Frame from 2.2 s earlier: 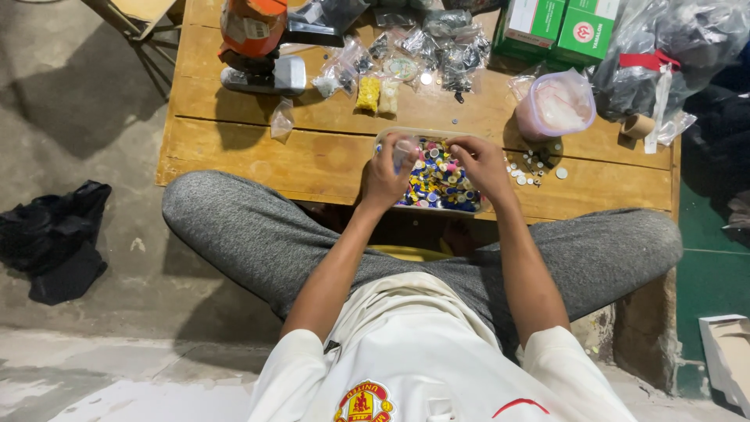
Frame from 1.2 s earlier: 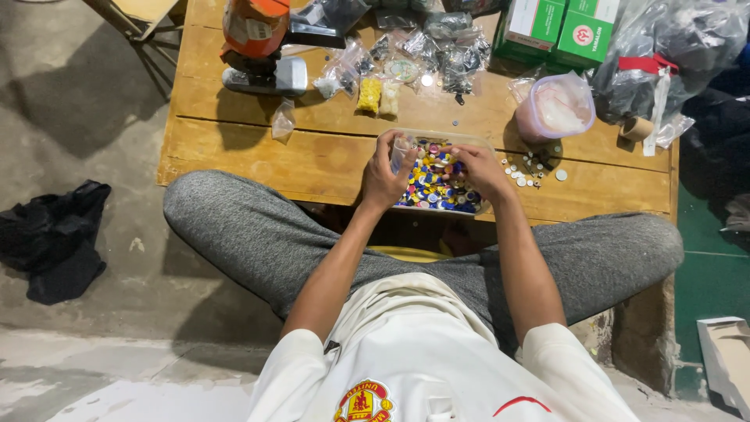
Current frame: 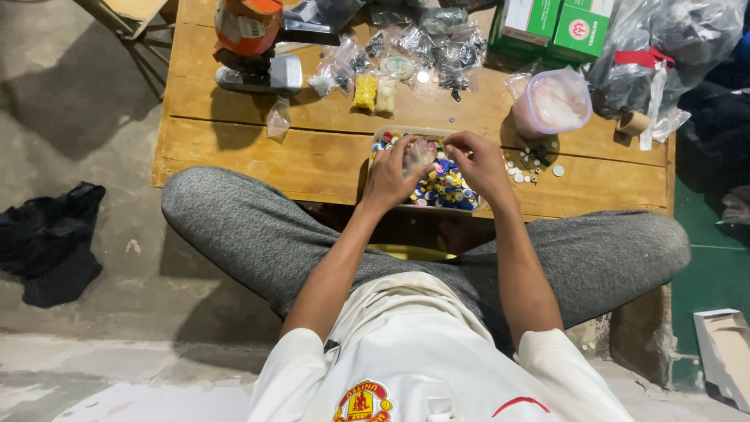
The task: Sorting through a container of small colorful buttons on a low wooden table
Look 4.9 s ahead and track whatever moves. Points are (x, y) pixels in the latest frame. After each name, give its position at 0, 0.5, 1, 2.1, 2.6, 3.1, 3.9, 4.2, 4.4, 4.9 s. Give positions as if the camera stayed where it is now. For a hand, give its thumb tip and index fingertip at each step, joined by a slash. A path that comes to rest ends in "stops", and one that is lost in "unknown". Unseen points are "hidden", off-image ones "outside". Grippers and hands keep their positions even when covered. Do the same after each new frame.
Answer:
left hand: (434, 170)/(418, 139) (430, 166)/(416, 140) (431, 169)/(416, 142) (435, 179)/(427, 149) (435, 177)/(426, 149) (432, 179)/(426, 152) (433, 178)/(426, 153) (425, 160)/(414, 143) (423, 155)/(411, 137) (422, 156)/(408, 137)
right hand: (445, 148)/(444, 141) (440, 163)/(439, 155) (446, 159)/(443, 150) (443, 153)/(441, 139) (438, 159)/(436, 148) (436, 162)/(437, 152) (436, 161)/(436, 151) (451, 147)/(451, 140) (442, 170)/(447, 152) (424, 173)/(418, 158)

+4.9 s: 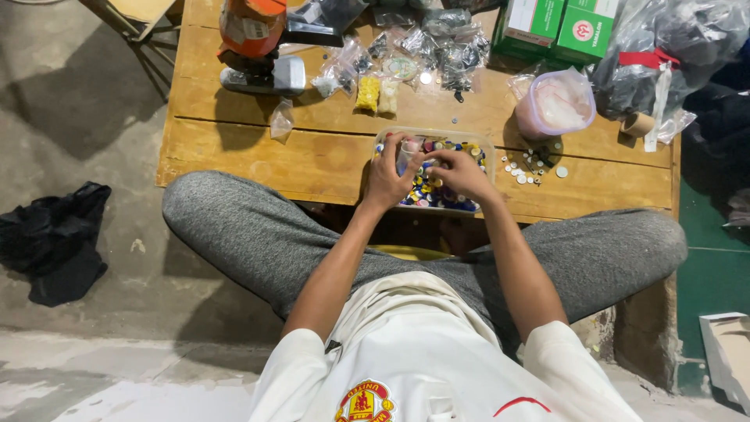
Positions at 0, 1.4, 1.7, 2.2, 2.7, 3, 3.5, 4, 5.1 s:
small clear plastic bag of blue buttons: (407, 156) (410, 156) (410, 157) (412, 157) (421, 165) stops
left hand: (426, 157)/(412, 137) (428, 159)/(414, 138) (428, 160)/(414, 139) (429, 161)/(415, 140) (438, 178)/(429, 150) (436, 171)/(426, 150) stops
right hand: (427, 174)/(422, 159) (438, 158)/(435, 150) (441, 147)/(438, 147) (440, 156)/(440, 148) (440, 157)/(438, 147) (452, 150)/(448, 141) (446, 196)/(450, 171) (442, 162)/(435, 150) (443, 165)/(443, 154)

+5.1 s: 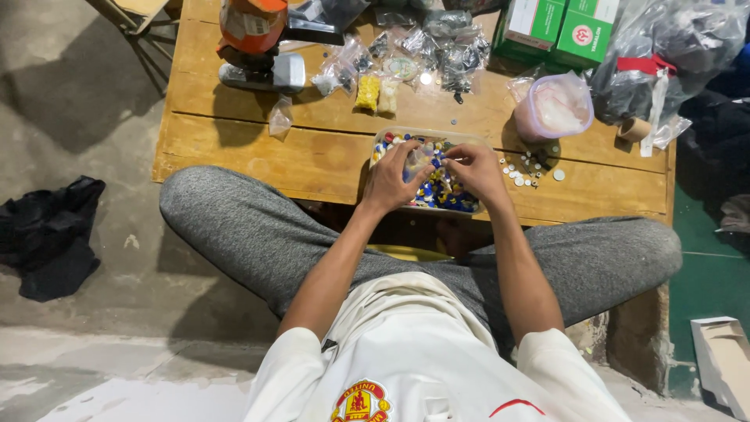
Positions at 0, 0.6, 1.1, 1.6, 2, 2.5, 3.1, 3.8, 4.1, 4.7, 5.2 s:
right hand: (441, 166)/(441, 155) (437, 160)/(433, 152) (443, 161)/(441, 151) (449, 154)/(448, 147) (442, 155)/(437, 148) (416, 191)/(423, 178) (444, 174)/(436, 161) (449, 151)/(438, 145) (447, 160)/(445, 148) (462, 163)/(447, 153) (427, 183)/(424, 172)

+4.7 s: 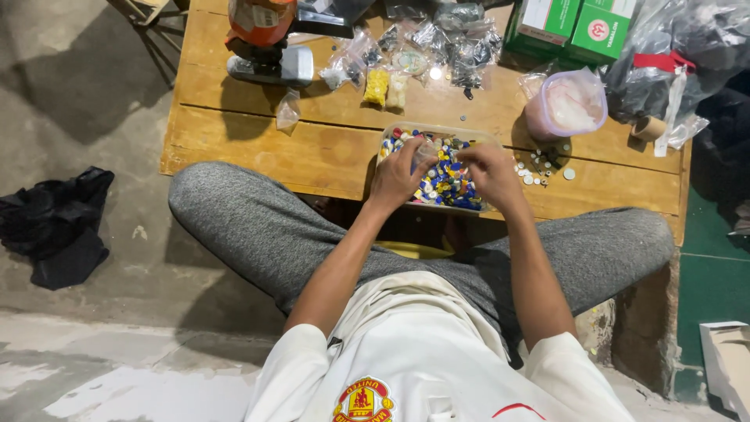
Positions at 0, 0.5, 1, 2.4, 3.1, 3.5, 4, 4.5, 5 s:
small clear plastic bag of blue buttons: (423, 155) (418, 155) (419, 156) (418, 156) (421, 159) (430, 165) (423, 164) (436, 167) (435, 166)
left hand: (435, 163)/(426, 145) (433, 162)/(420, 141) (435, 165)/(421, 142) (436, 163)/(422, 142) (438, 169)/(424, 145) (437, 182)/(432, 153) (433, 180)/(422, 151) (440, 188)/(440, 172) (439, 184)/(440, 165)
right hand: (471, 161)/(455, 151) (434, 180)/(431, 169) (450, 178)/(440, 159) (462, 173)/(451, 151) (461, 163)/(447, 149) (451, 151)/(442, 131) (434, 160)/(431, 151) (450, 162)/(446, 157) (449, 159)/(448, 153)

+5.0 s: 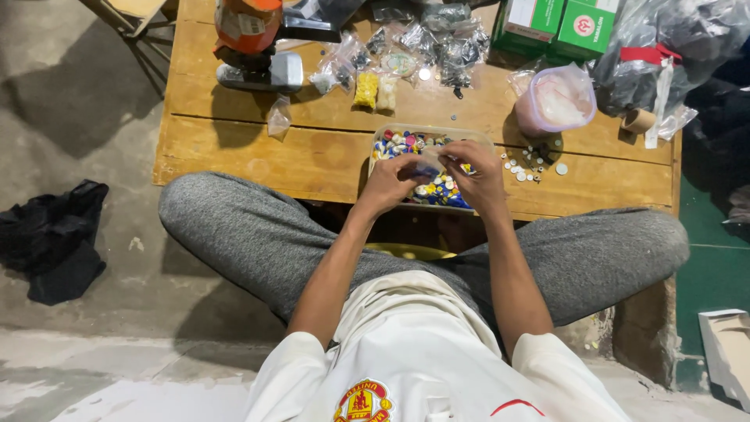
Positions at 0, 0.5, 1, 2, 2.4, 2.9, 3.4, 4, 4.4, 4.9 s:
small clear plastic bag of blue buttons: (427, 165) (430, 162) (413, 164) (400, 154) (404, 159) (408, 161) (412, 162) (413, 166) (418, 170) (412, 163)
left hand: (432, 183)/(432, 164) (425, 178)/(434, 164) (429, 178)/(419, 144) (421, 163)/(405, 136) (426, 167)/(414, 143) (430, 170)/(418, 146) (431, 173)/(421, 148) (431, 174)/(422, 149) (435, 182)/(426, 154) (430, 172)/(422, 150)
right hand: (440, 158)/(439, 152) (442, 155)/(442, 148) (436, 166)/(428, 158) (422, 173)/(417, 162) (448, 155)/(439, 147) (440, 166)/(437, 152) (445, 160)/(444, 147) (440, 169)/(439, 160) (440, 158)/(442, 149) (447, 155)/(442, 148)

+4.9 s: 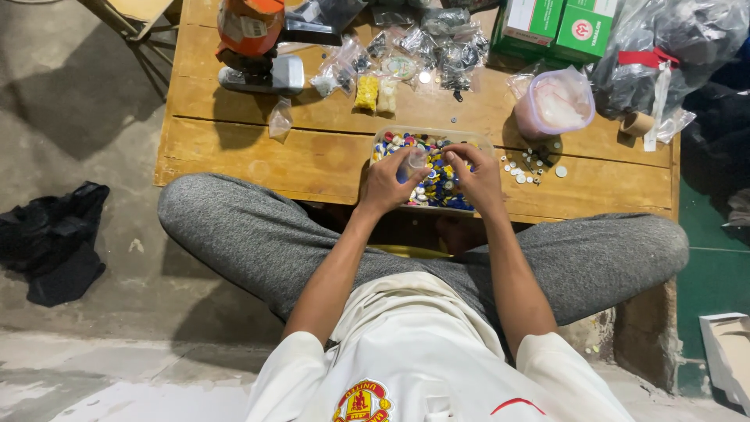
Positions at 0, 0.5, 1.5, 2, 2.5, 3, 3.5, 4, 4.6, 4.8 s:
right hand: (447, 156)/(442, 149) (429, 178)/(424, 166) (442, 154)/(446, 145) (429, 171)/(428, 157) (437, 169)/(436, 161) (450, 160)/(450, 151) (432, 166)/(435, 155) (431, 168)/(432, 161) (437, 162)/(437, 149) (439, 163)/(438, 149)

